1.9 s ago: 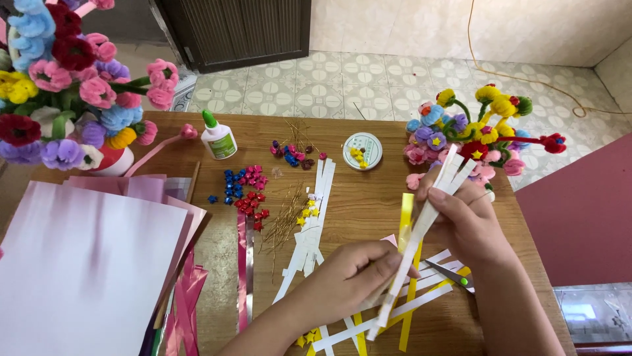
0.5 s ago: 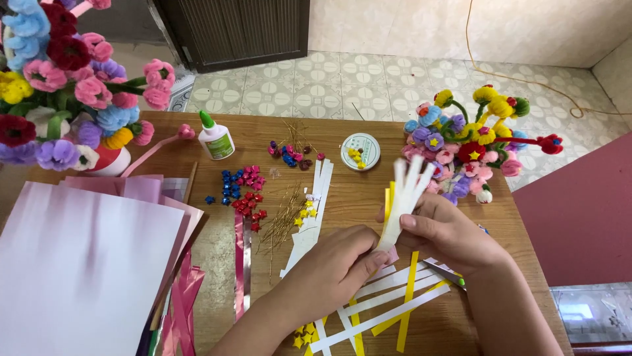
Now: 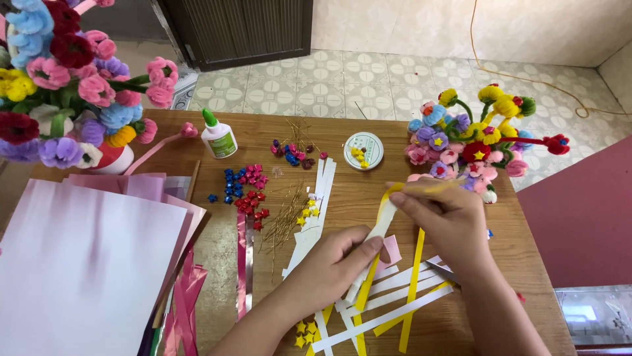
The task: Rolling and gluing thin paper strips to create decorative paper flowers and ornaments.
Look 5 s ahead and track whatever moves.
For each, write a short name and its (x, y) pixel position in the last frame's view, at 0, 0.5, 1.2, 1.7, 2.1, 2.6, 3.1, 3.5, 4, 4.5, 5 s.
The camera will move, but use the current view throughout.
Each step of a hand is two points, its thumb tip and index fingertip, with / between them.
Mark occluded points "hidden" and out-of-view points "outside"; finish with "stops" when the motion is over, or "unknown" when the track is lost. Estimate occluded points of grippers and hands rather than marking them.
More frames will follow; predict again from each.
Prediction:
bunch of white and yellow paper strips: (385, 213) (359, 220) (355, 219) (363, 216) (361, 215) (362, 218) (366, 224) (375, 224) (366, 221) (356, 219) (363, 222)
left hand: (381, 239)/(383, 265) (352, 212)/(371, 221) (346, 207)/(380, 195) (356, 215)/(377, 226) (357, 215)/(379, 222) (356, 219)/(382, 208) (361, 226)/(387, 228) (365, 224)/(383, 235) (366, 219)/(388, 206) (350, 218)/(349, 234) (337, 226)/(347, 229)
right hand: (395, 199)/(395, 195) (363, 233)/(355, 214) (433, 252)/(354, 207) (382, 211)/(380, 191) (370, 213)/(375, 216) (366, 217)/(386, 201) (366, 223)/(369, 214) (376, 217)/(377, 210) (374, 216)/(374, 212) (360, 216)/(361, 218) (365, 213)/(365, 221)

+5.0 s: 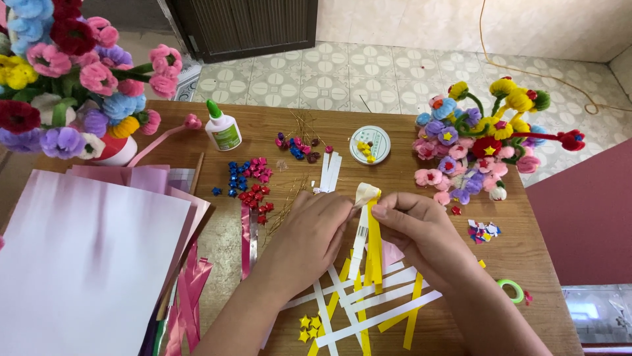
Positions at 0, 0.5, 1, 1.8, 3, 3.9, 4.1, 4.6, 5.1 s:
bunch of white and yellow paper strips: (367, 218) (361, 215) (358, 222) (330, 199) (325, 196) (322, 198) (326, 198) (330, 198) (325, 196)
small pink paper square: (391, 252) (391, 252) (391, 252) (391, 252) (382, 252) (434, 249) stops
long yellow paper strip: (416, 295) (416, 295) (416, 295) (416, 295) (416, 295) (416, 295) (416, 295) (412, 285) (404, 284)
thin gold wire: hidden hidden hidden hidden (365, 237) (478, 231) (466, 232) (436, 236) (408, 239)
left hand: (341, 221)/(352, 225) (357, 213)/(351, 236) (357, 211)/(369, 218) (324, 196)/(345, 213) (317, 191)/(340, 203) (318, 185)/(341, 206) (323, 188)/(344, 209) (322, 195)/(344, 209) (316, 189)/(339, 203)
right hand: (370, 208)/(370, 217) (369, 207)/(370, 210) (377, 206)/(373, 194) (410, 228)/(402, 226) (373, 268)/(370, 256) (473, 232)/(463, 232) (464, 238)/(455, 235) (433, 239)/(413, 235) (427, 255)/(417, 246)

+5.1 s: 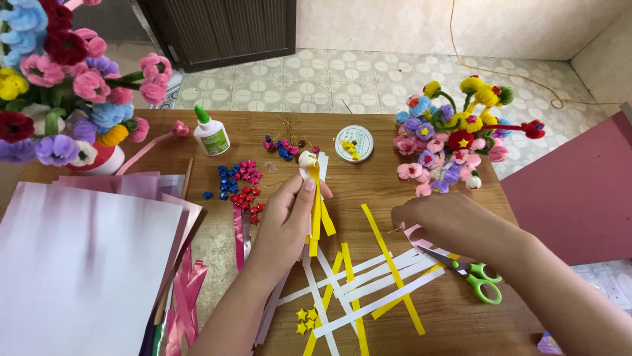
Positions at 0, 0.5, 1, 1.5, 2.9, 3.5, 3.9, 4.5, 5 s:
bunch of white and yellow paper strips: (315, 192) (313, 191) (303, 187) (332, 200) (336, 226) (330, 227) (334, 224) (337, 223) (343, 211)
small pink paper square: (417, 236) (409, 224) (355, 188) hidden (361, 181) stops
left hand: (306, 186)/(328, 198) (304, 187)/(325, 198) (295, 181)/(319, 194) (326, 191)/(346, 208) (338, 212)/(339, 205) (330, 221)/(336, 236) (331, 218)/(333, 240) (342, 207)/(349, 232) (349, 211)/(340, 239)
right hand: (413, 244)/(404, 236) (403, 216)/(404, 223) (352, 180)/(341, 169) (331, 200)/(331, 182) (348, 214)/(339, 201) (351, 213)/(332, 202) (348, 217)/(338, 209) (344, 209)/(336, 204) (359, 196)/(353, 190)

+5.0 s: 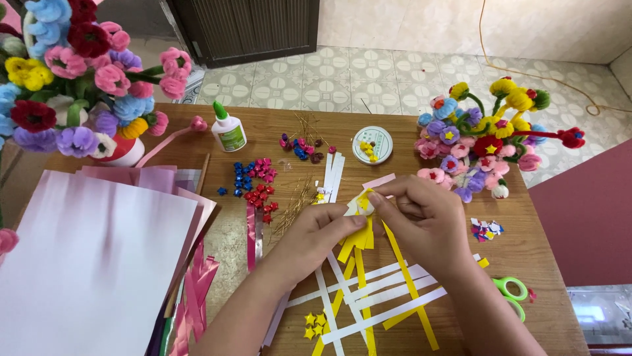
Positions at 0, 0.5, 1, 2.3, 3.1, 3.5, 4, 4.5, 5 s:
bunch of white and yellow paper strips: (358, 218) (349, 220) (345, 216) (351, 213) (359, 215) (360, 211) (360, 203) (356, 210) (347, 197)
left hand: (365, 218)/(354, 247) (351, 209)/(355, 233) (334, 199)/(344, 222) (348, 213)/(345, 237) (354, 216)/(348, 242) (350, 224)/(353, 227) (357, 205)/(369, 232) (344, 199)/(353, 226) (347, 196)/(354, 201)
right hand: (376, 202)/(370, 196) (369, 210)/(358, 203) (358, 215)/(347, 214) (362, 213)/(353, 209) (368, 218)/(356, 209) (372, 217)/(361, 208) (374, 207)/(370, 205) (372, 210)/(362, 207) (365, 210)/(357, 207)

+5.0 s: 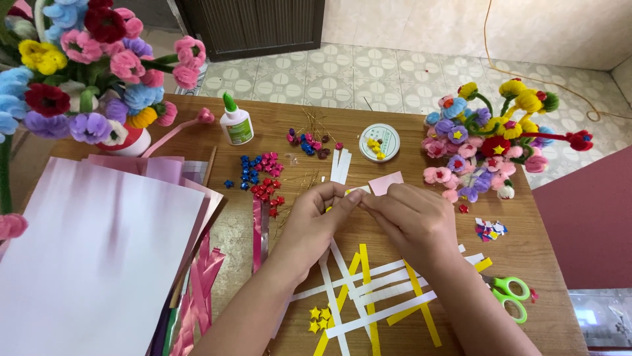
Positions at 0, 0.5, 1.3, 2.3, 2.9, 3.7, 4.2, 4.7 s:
bunch of white and yellow paper strips: (357, 192) (356, 196) (374, 196) (518, 224) (499, 221) (491, 197) stops
pile of multicolored paper scraps: (491, 229) (491, 229) (491, 229) (491, 229) (491, 229) (491, 229) (496, 213) (507, 210)
left hand: (358, 191)/(364, 196) (352, 188)/(359, 198) (372, 205)/(362, 213) (373, 205)/(369, 219) (348, 189)/(336, 229) (348, 186)/(355, 192) (351, 188)/(345, 188) (368, 207)/(385, 185)
right hand: (375, 205)/(366, 203) (370, 207)/(366, 187) (379, 208)/(377, 202) (516, 228)/(513, 239) (500, 222)/(510, 224) (488, 251)/(536, 252) (510, 216)/(561, 241) (486, 200)/(472, 200)

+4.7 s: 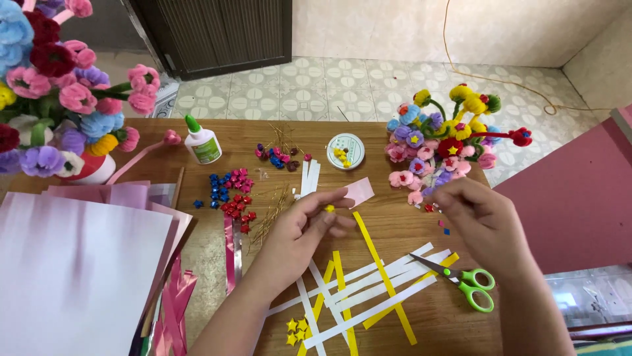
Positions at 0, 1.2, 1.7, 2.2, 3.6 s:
thin gold wire: hidden (367, 178) hidden hidden (374, 198)
left hand: (332, 214)/(347, 192) (293, 202)/(295, 197) (322, 211)/(322, 202) (351, 233)/(344, 229) (357, 235)/(351, 232)
right hand: (440, 198)/(428, 199) (386, 189)/(372, 183) (375, 195)/(368, 187) (380, 204)/(380, 201) (384, 204)/(385, 203)

